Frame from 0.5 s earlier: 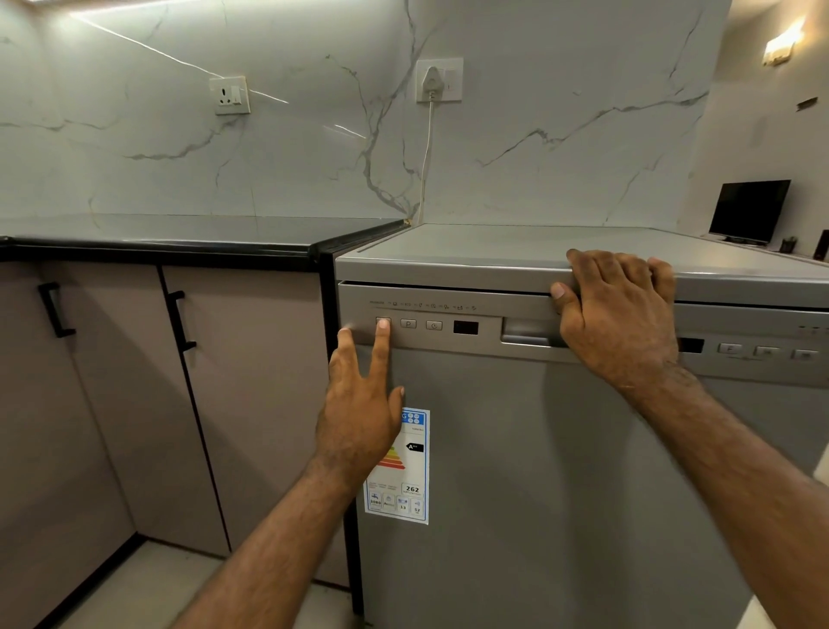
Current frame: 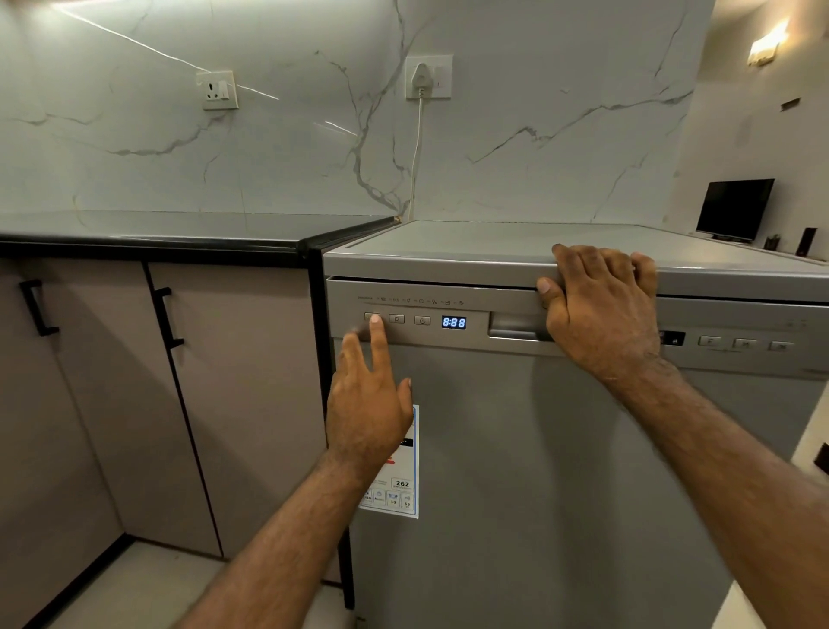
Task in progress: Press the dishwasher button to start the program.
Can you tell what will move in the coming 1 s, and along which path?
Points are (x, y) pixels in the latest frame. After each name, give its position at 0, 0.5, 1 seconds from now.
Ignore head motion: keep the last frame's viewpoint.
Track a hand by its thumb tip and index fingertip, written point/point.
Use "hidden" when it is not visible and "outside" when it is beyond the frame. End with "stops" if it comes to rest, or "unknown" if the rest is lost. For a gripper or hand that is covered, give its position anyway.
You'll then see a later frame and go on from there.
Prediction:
left hand: (412, 377)/(372, 317) (457, 389)/(433, 334) (460, 386)/(447, 333)

